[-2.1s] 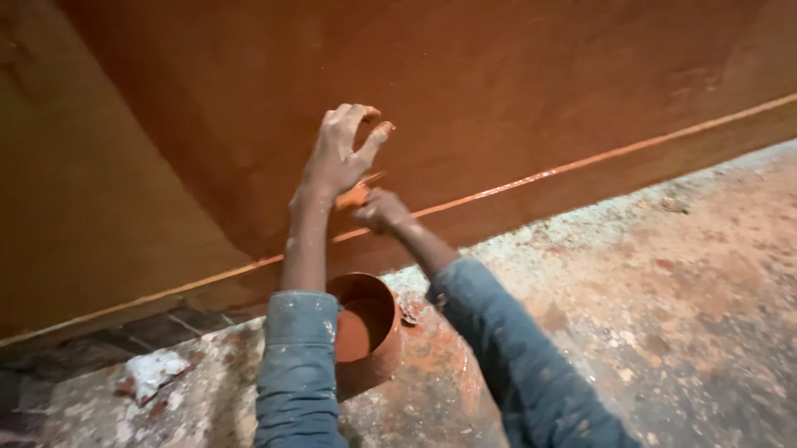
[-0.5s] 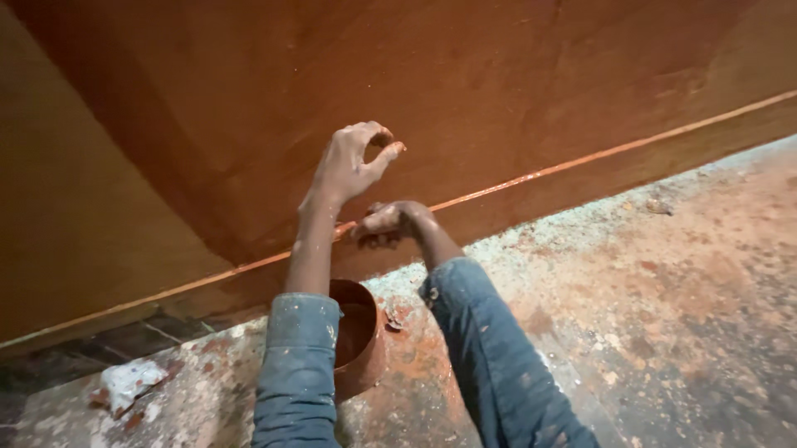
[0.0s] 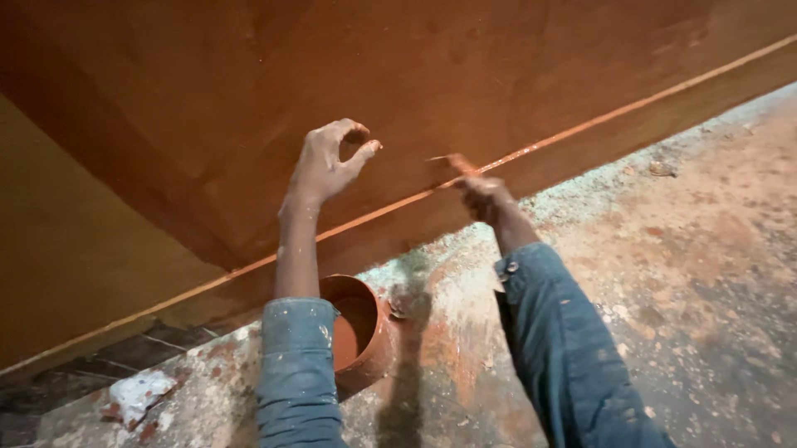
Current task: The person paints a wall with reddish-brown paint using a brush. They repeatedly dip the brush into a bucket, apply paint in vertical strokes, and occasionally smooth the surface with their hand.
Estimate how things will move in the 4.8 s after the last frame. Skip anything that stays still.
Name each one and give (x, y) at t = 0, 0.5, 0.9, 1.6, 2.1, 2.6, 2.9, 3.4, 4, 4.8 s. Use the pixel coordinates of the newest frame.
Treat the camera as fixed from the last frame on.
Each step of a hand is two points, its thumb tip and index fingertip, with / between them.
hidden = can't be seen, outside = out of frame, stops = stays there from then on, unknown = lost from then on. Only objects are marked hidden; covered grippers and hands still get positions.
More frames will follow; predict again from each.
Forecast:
paint-covered flat paintbrush: (460, 165) (436, 164) (331, 225) (497, 173) (359, 224) (446, 182) (497, 164) (354, 238) (503, 160) (344, 228)
left hand: (375, 145)/(365, 136) (382, 143)/(372, 133) (370, 143)/(360, 133) (389, 154)/(380, 148) (373, 160)/(365, 154) (388, 162)/(380, 155) (388, 158)/(381, 151) (373, 161)/(365, 152) (370, 153)/(383, 142) (370, 135)/(368, 139)
right hand: (459, 173)/(456, 173) (446, 186)/(444, 192) (344, 244)/(355, 239) (489, 173)/(487, 178) (370, 236)/(376, 236) (445, 191)/(446, 196) (489, 168)/(483, 173) (373, 243)/(378, 242) (479, 175)/(476, 172) (343, 239)/(352, 239)

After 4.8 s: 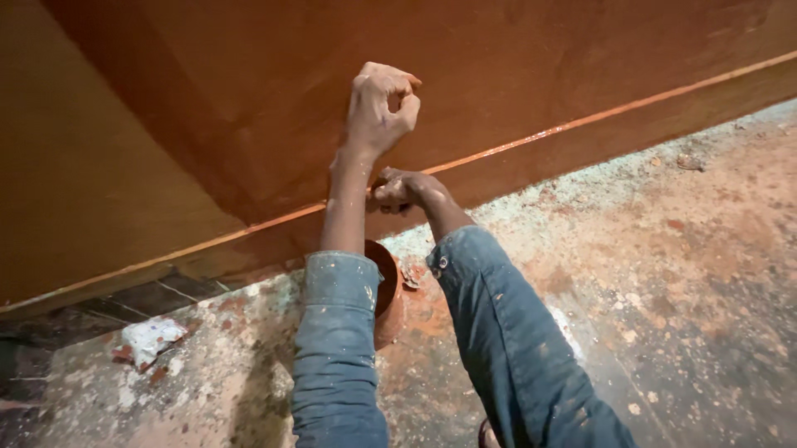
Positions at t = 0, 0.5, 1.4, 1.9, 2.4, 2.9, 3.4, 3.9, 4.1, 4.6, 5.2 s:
paint-covered flat paintbrush: (370, 195) (519, 135) (351, 186) (525, 145) (328, 173) (147, 34) (165, 17) (311, 168) (338, 180) (375, 236) (348, 284)
left hand: (408, 97)/(406, 101) (418, 104)/(410, 100) (334, 129)/(333, 118) (299, 146)/(289, 139) (205, 100)/(214, 79) (102, 93)/(103, 69) (107, 83)/(95, 62) (238, 155)/(241, 150) (291, 193)/(291, 182) (317, 288)/(313, 249) (338, 272)/(337, 217)
right hand: (369, 206)/(377, 207) (501, 132)/(499, 136) (367, 189)/(370, 196) (519, 136)/(529, 148) (315, 159)/(313, 167) (166, 91)/(173, 94) (219, 86)/(211, 90) (331, 197)/(342, 205) (352, 203)/(366, 211) (389, 212)/(395, 208) (365, 313)/(360, 313)

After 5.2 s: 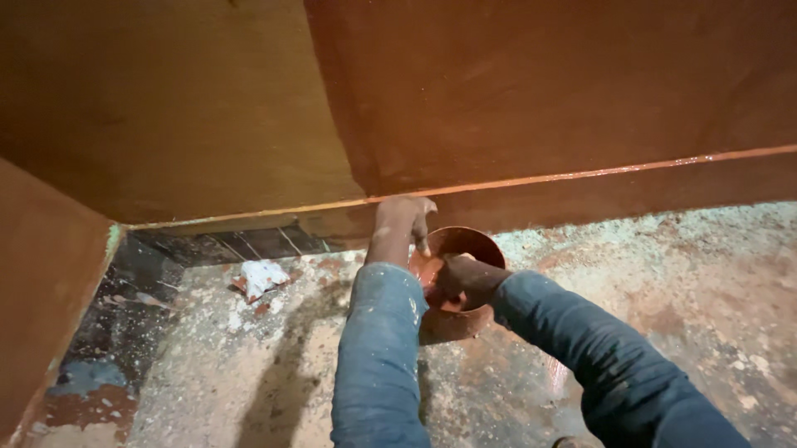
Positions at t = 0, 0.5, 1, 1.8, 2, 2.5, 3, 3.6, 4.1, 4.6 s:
paint-covered flat paintbrush: (426, 270) (461, 189) outside (413, 199) (424, 183) outside (426, 169) (588, 71) (565, 90) (406, 207)
left hand: (425, 255)/(433, 205) (436, 159)/(435, 114) (467, 130)/(460, 92) (445, 121)/(435, 92) (436, 131)/(426, 99) (470, 128)/(462, 97) (448, 132)/(442, 101) (483, 152)/(481, 114) (477, 146)/(473, 111) (448, 155)/(443, 122)
right hand: (436, 301)/(431, 300) (484, 163)/(474, 173) outside/(588, 2) (437, 221)/(429, 207) (463, 162)/(439, 165) outside/(663, 8) (441, 196)/(449, 203) (595, 87)/(598, 105) (550, 116)/(558, 128) (430, 222)/(417, 210)

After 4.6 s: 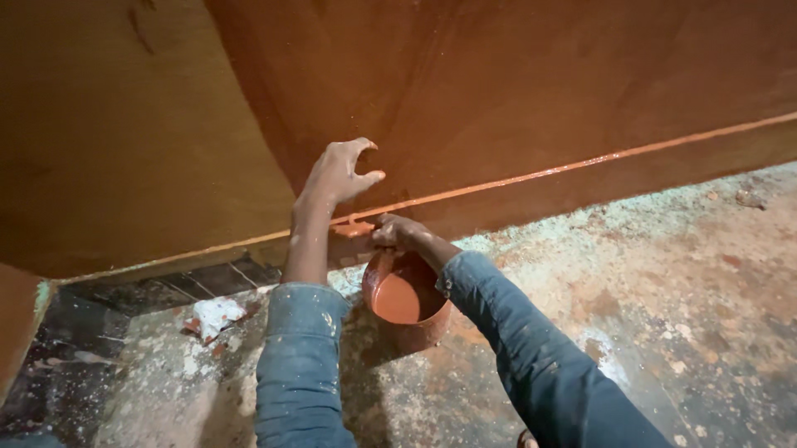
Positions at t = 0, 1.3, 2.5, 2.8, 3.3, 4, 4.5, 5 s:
paint-covered flat paintbrush: (355, 230) hidden (384, 285) (382, 275) (316, 91) (283, 108) (336, 199) (339, 200)
left hand: (379, 177)/(371, 146) (404, 162)/(395, 143) (374, 278)/(374, 263) (360, 252)/(362, 241) (348, 229)/(332, 213) (343, 250)/(335, 235) (348, 264)/(340, 251) (365, 255)/(356, 242)
right hand: (381, 242)/(366, 231) (334, 222)/(334, 236) (406, 307)/(408, 297) (394, 263)/(386, 256) (334, 102)/(333, 103) (311, 142)/(320, 114) (335, 204)/(336, 199) (321, 107)/(330, 101)

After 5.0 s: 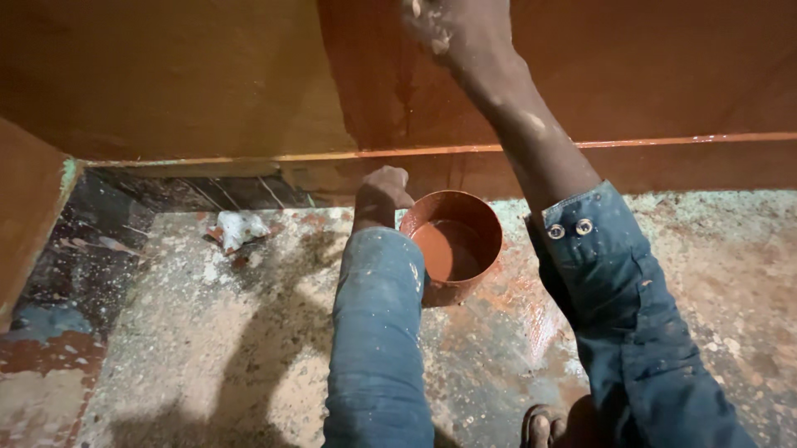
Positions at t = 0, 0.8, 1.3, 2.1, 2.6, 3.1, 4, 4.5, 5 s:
paint-covered flat paintbrush: (393, 138) (396, 141) (430, 58) (438, 63) (392, 136) (461, 52) (432, 74) (406, 109) outside
left hand: (407, 203)/(400, 188) (376, 196)/(382, 184) (387, 182)/(387, 171) (371, 175)/(380, 160) (363, 168)/(357, 140) (382, 134)/(367, 109) outside outside outside
right hand: (412, 18)/(424, 13) (407, 166)/(405, 159) (457, 59)/(461, 50) (424, 101)/(446, 92) (401, 161)/(404, 161) (472, 62)/(462, 81) (427, 123)/(422, 101) (409, 132)/(409, 130) (542, 2)/(552, 5)

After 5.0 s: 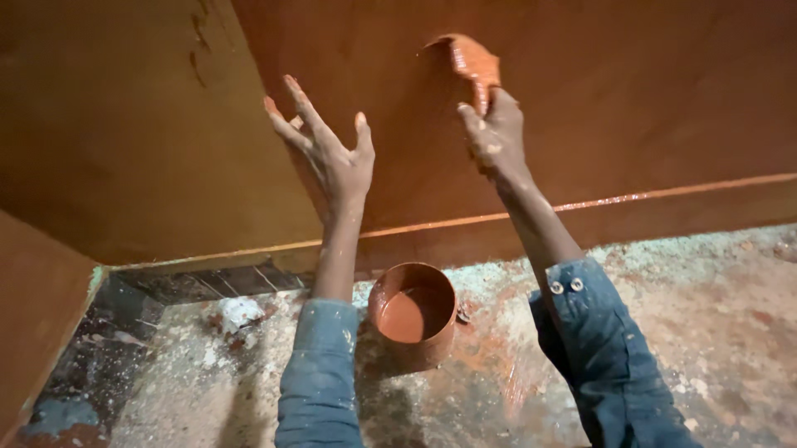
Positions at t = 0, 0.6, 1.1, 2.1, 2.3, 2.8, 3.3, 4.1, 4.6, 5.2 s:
paint-covered flat paintbrush: (473, 62) (455, 105) (387, 163) (401, 174) (389, 235) (450, 115) (525, 21) (370, 147) (579, 5) (370, 156)
left hand: (358, 115)/(285, 80) (316, 113)/(221, 65) (353, 93)/(283, 53) (330, 82)/(276, 58) (332, 83)/(280, 59) (331, 91)/(284, 61) (327, 98)/(281, 67) (310, 89)/(239, 61) stops
right hand: (462, 108)/(471, 108) (448, 145)/(459, 141) (408, 191)/(417, 178) (413, 209)/(414, 201) (405, 244)/(395, 241) (457, 137)/(461, 146) (506, 59)/(506, 69) (386, 168)/(401, 171) (552, 46)/(553, 54) (400, 181)/(405, 172)

